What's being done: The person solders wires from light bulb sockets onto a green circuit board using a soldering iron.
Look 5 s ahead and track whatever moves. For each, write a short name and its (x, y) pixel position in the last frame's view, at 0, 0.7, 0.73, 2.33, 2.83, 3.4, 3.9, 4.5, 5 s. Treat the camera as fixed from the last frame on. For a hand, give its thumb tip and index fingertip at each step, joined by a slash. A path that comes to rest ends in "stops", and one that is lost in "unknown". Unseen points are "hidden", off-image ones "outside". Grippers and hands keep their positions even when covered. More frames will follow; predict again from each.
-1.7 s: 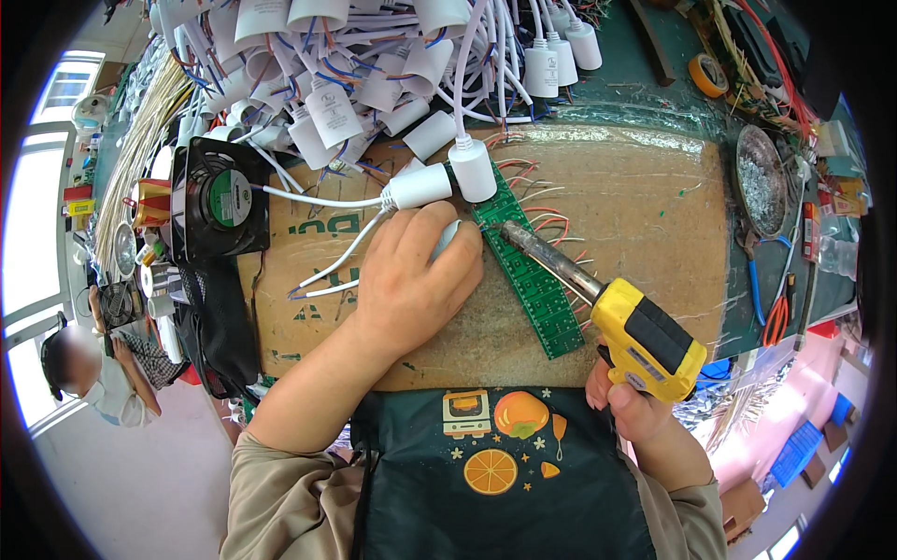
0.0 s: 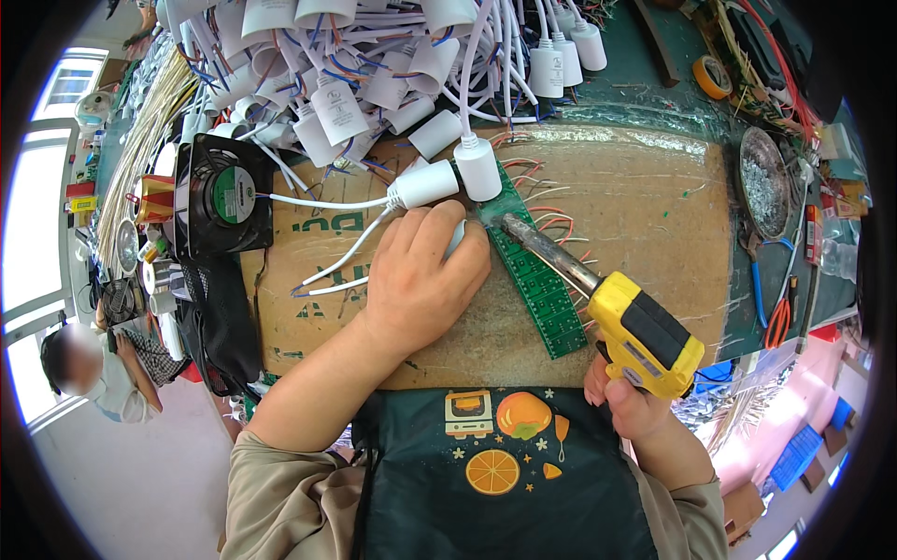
yellow soldering gun: (631, 322) (743, 310) (758, 313) (666, 309) (666, 303) (663, 308) (663, 319) (643, 346) (632, 346)
white bulb socket with cord: hidden hidden hidden hidden hidden hidden (437, 260) (452, 251) (457, 250)
right hand: (597, 391)/(596, 336) (699, 367)/(700, 302) (716, 357)/(720, 297) (619, 366)/(625, 298) (620, 365)/(622, 295) (619, 374)/(620, 298) (619, 389)/(618, 311) (602, 411)/(603, 382) (598, 415)/(595, 353)

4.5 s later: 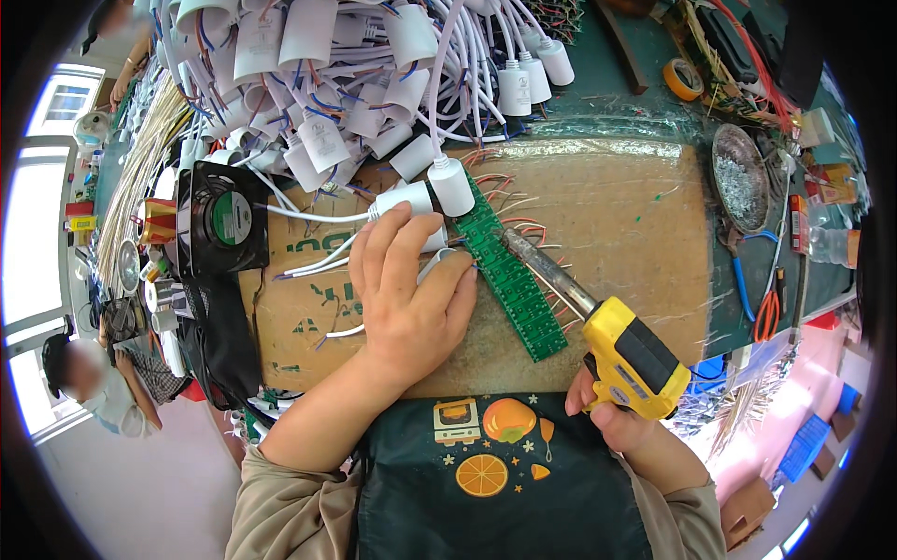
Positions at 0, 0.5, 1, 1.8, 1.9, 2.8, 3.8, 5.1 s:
yellow soldering gun: (624, 347) (614, 348) (613, 344) (622, 344) (622, 345) (625, 341) (617, 349) (655, 332)
right hand: (587, 412)/(586, 383) (584, 415)/(580, 357) (587, 408)/(583, 352) (592, 405)/(587, 366) (594, 399)/(591, 397) (595, 396)/(594, 398) (587, 414)/(583, 353) (626, 397)/(612, 329)

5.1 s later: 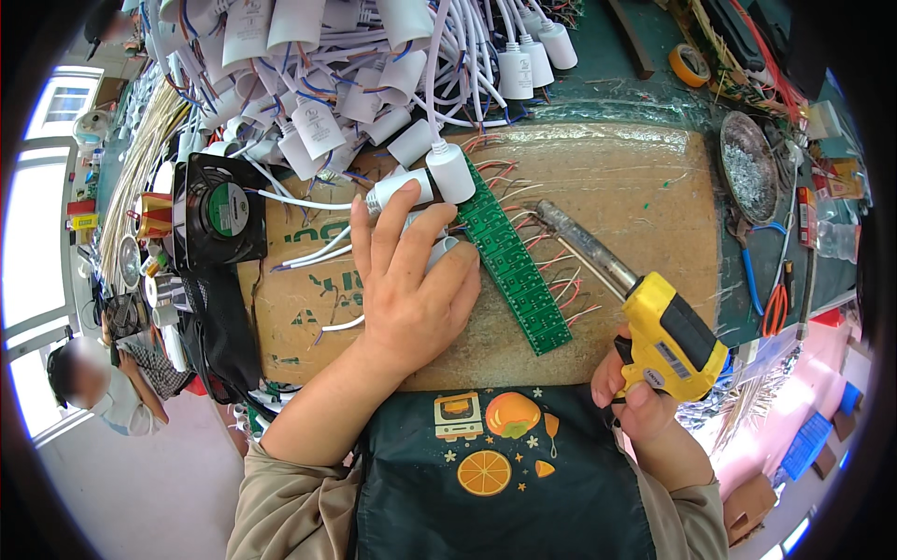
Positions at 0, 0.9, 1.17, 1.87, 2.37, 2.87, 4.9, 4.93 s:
yellow soldering gun: (663, 325) (688, 299) (701, 300) (681, 289) (674, 287) (677, 293) (634, 364) (634, 364)
left hand: (462, 259)/(464, 255) outside outside outside unknown
right hand: (633, 393)/(619, 321) (653, 361)/(643, 288) (657, 360)/(652, 289) (650, 352)/(644, 287) (640, 341)/(638, 283) (643, 352)/(637, 284) (595, 420)/(596, 408) (593, 424)/(593, 393)

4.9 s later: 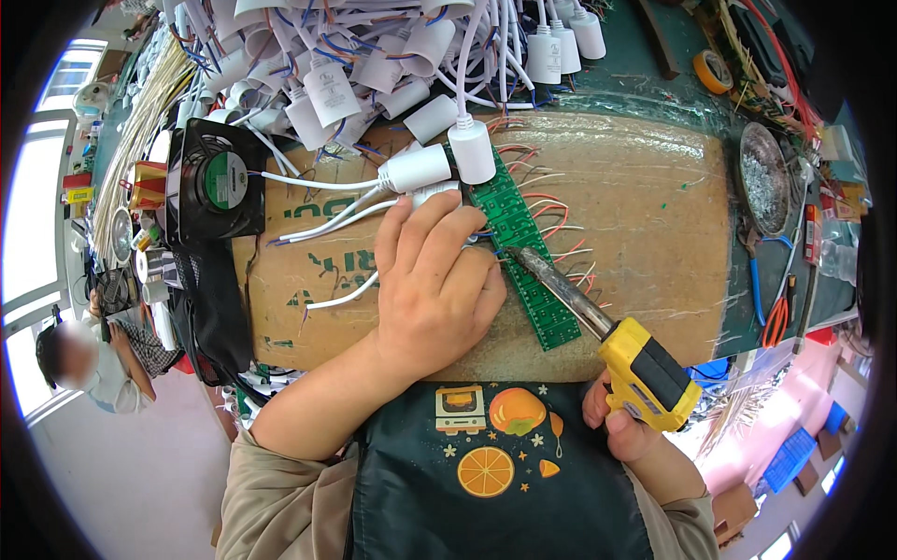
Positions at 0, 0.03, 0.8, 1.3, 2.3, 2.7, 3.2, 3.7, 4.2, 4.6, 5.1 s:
yellow soldering gun: (639, 364) (639, 364) (658, 367) (651, 368) (638, 368) (636, 368) (693, 354) (686, 335) (687, 333) (677, 329) (674, 323)
white bulb socket with cord: (455, 247) (457, 249) (456, 249) (455, 248) (458, 240) (459, 239) (458, 238) (456, 238) (458, 271) (473, 266) (489, 221)
right hand: (598, 419)/(597, 406) (595, 422)/(596, 390) (622, 436)/(610, 350) (619, 426)/(607, 384) (600, 417)/(599, 421) (600, 417)/(598, 421) (645, 418)/(650, 318) (643, 397)/(643, 311) (644, 393)/(643, 308) (640, 391)/(635, 305) (638, 379)/(630, 328)

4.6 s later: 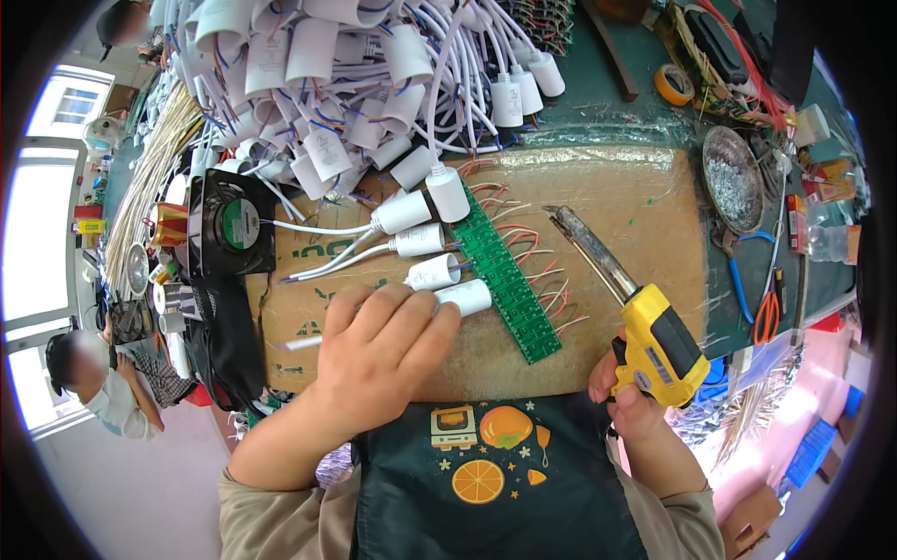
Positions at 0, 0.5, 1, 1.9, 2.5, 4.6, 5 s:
yellow soldering gun: (655, 336) (653, 331) (650, 319) (655, 327) (659, 336) (624, 395) (625, 393)
white bulb socket with cord: (465, 297) (469, 255) stops
white bulb socket with cord: hidden hidden hidden (385, 260) (454, 318) (457, 312) (459, 311)
left hand: (427, 328)/(440, 305) (332, 190)/(333, 172) unknown
right hand: (620, 397)/(615, 320) (621, 387)/(613, 341) (620, 374)/(616, 321) (620, 392)/(616, 318) (620, 398)/(614, 335) (586, 436)/(588, 432) (590, 437)/(590, 433)

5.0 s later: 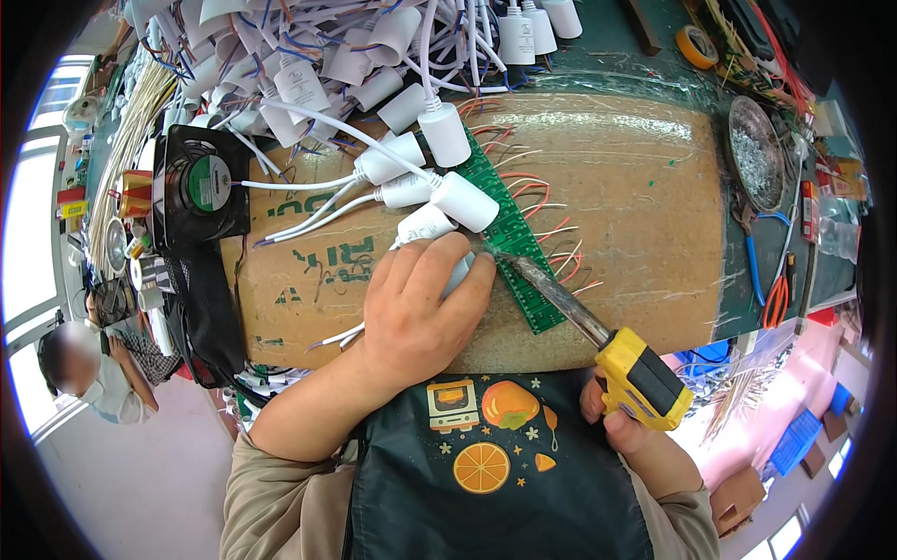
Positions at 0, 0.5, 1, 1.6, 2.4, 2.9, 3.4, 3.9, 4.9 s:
yellow soldering gun: (634, 370) (641, 371) (641, 371) (639, 369) (649, 373) (666, 352) (641, 348) (679, 316) (675, 287)
white bulb socket with cord: (455, 273) (455, 273) (454, 269) (459, 267) (459, 269) (461, 266) (448, 255) (450, 250) (442, 252)
left hand: (467, 276)/(486, 260) (469, 279)/(487, 260) (474, 277)/(483, 262) (477, 272)/(487, 263) (479, 282)/(488, 263) (476, 275)/(487, 264) (459, 272)/(469, 255) (451, 280)/(426, 234) unknown
right hand: (595, 416)/(594, 410) (604, 423)/(599, 406) (604, 419)/(601, 409) (603, 417)/(599, 408) (619, 429)/(603, 374) (609, 415)/(603, 310) (598, 419)/(581, 313) (639, 376)/(631, 303) (641, 346)/(633, 278)

